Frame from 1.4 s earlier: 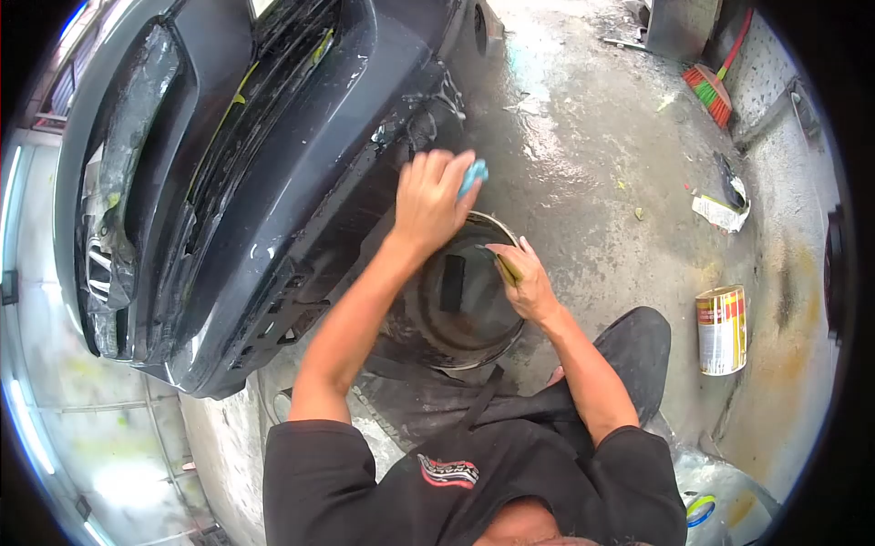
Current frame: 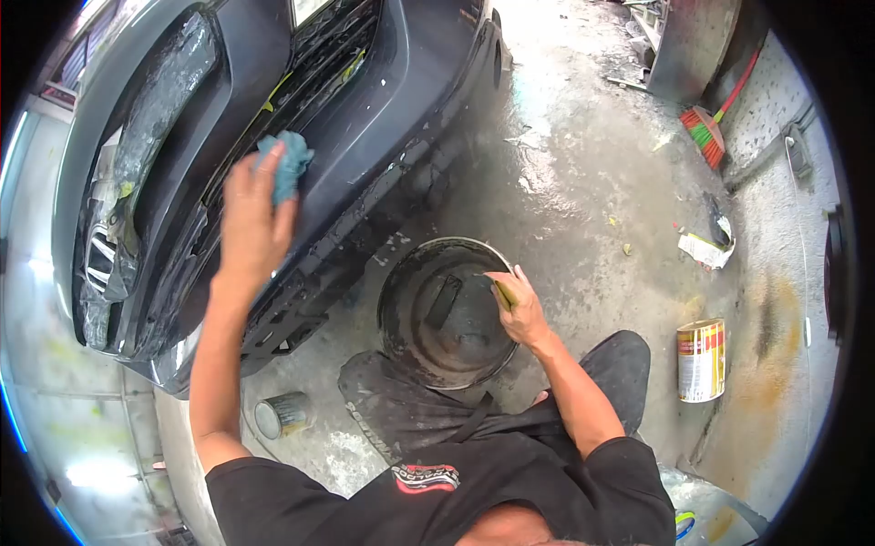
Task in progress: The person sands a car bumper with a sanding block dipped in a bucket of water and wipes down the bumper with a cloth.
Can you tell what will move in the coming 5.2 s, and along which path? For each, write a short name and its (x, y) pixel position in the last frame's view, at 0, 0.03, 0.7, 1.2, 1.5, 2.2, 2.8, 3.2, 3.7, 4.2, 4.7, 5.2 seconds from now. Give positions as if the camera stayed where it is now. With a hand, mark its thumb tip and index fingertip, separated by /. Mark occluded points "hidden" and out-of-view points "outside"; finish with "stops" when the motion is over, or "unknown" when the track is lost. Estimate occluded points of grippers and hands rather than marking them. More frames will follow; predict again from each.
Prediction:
blue cloth: (286, 161) (294, 167) (271, 194) (202, 294) stops
yellow sanding block with sandpaper: (503, 293) (504, 292) (456, 308) (467, 307) (451, 296) (328, 185) (389, 93) (384, 95) (380, 98) (331, 173) (360, 122) (368, 131)
left hand: (282, 194)/(281, 144) (293, 186)/(292, 138) (269, 225)/(264, 184) (204, 316)/(194, 290) stops
right hand: (497, 292)/(489, 278) (497, 291)/(489, 277) (475, 307)/(475, 298) (469, 319)/(470, 313) (454, 309)/(461, 303) (348, 187)/(298, 182) (378, 112)/(356, 98) (367, 117)/(353, 98) (376, 109)/(353, 91) (328, 185)/(296, 175) (349, 140)/(327, 124) (357, 139)/(345, 122)

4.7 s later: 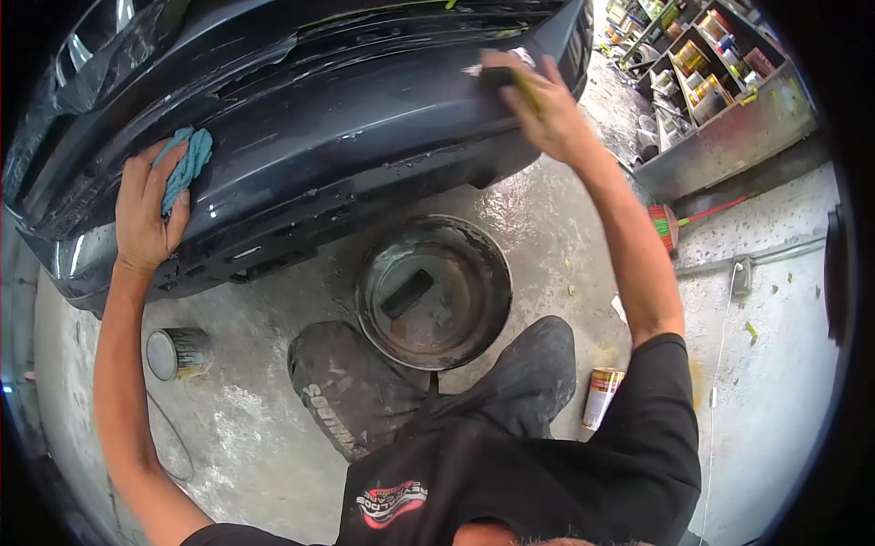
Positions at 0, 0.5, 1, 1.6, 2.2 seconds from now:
yellow sanding block with sandpaper: (521, 85) (516, 95) (499, 113) (384, 154) (536, 113)
right hand: (498, 91)/(484, 62) (503, 95)/(497, 72) (480, 111)/(474, 86) (366, 191)/(363, 139) (507, 110)/(500, 87)

